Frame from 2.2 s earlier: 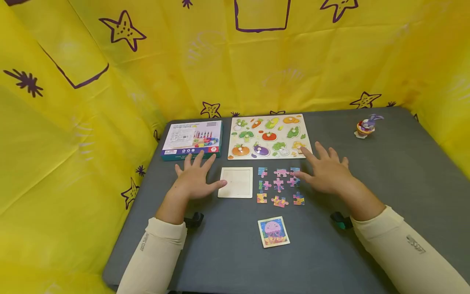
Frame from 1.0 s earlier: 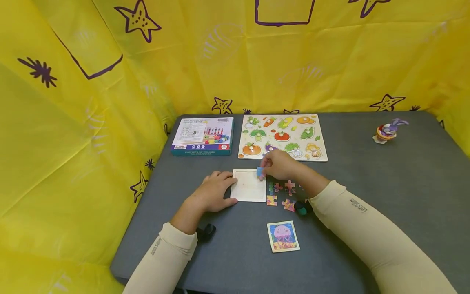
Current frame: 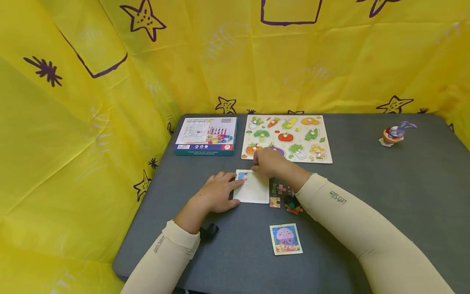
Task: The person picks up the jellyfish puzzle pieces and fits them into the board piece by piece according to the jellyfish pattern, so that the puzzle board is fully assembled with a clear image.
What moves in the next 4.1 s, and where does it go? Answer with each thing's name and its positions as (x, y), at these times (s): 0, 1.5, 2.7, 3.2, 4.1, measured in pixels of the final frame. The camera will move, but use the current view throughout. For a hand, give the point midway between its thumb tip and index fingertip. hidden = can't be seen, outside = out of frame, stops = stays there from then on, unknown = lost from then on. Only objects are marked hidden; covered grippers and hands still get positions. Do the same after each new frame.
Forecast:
blue top-right corner puzzle piece: (312, 176) (312, 176) (306, 173) (262, 176) (262, 176)
left hand: (240, 192) (244, 189) (251, 187) (253, 187) (255, 188)
right hand: (252, 169) (251, 177) (307, 173) (264, 174) (265, 175)

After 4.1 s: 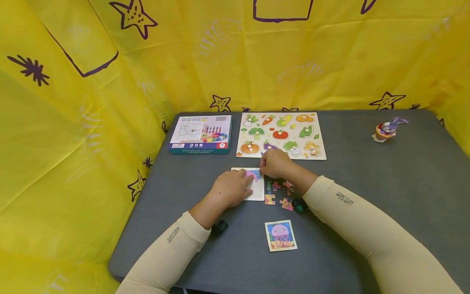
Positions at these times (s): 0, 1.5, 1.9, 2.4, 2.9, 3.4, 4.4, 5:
green and blue left-edge puzzle piece: (272, 185) (246, 182) (237, 182) (236, 182) (237, 182) (238, 181) hidden hidden
pink center puzzle piece: (288, 186) (288, 186) (288, 186) (288, 186) (288, 186) (284, 183) (246, 182) (247, 182)
left hand: (251, 186) (234, 183) (233, 177) (233, 176) (242, 178) stops
right hand: (260, 173) (248, 180) (239, 182) (241, 180) (275, 183) (283, 183) (247, 179) (260, 176)

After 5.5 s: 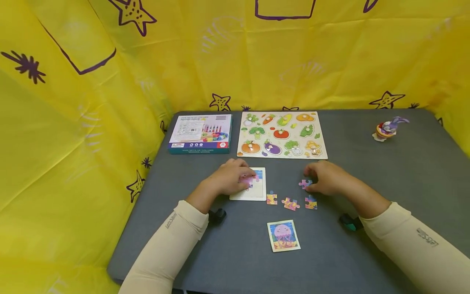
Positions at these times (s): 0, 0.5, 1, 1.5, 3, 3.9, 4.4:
purple and blue right-edge puzzle piece: (305, 184) (282, 179) (256, 182) (257, 182) hidden hidden hidden
yellow-orange corner puzzle piece: (272, 198) (272, 198) (272, 198) (272, 198) (238, 192) stops
left hand: (250, 181) (250, 181) (251, 179) (251, 178) (233, 192) stops
right hand: (304, 185) (285, 180) (257, 182) (261, 181) (238, 190) (239, 186) (239, 185)

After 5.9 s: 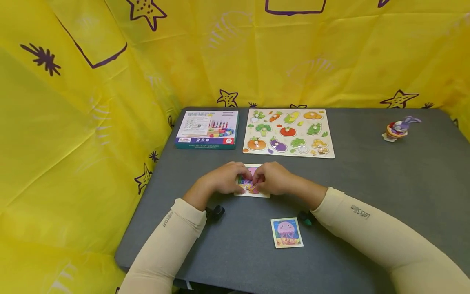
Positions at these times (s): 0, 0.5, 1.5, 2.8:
left hand: (245, 187) (246, 185) (245, 185) (258, 188)
right hand: (253, 188) (250, 188) (255, 186) (309, 198)

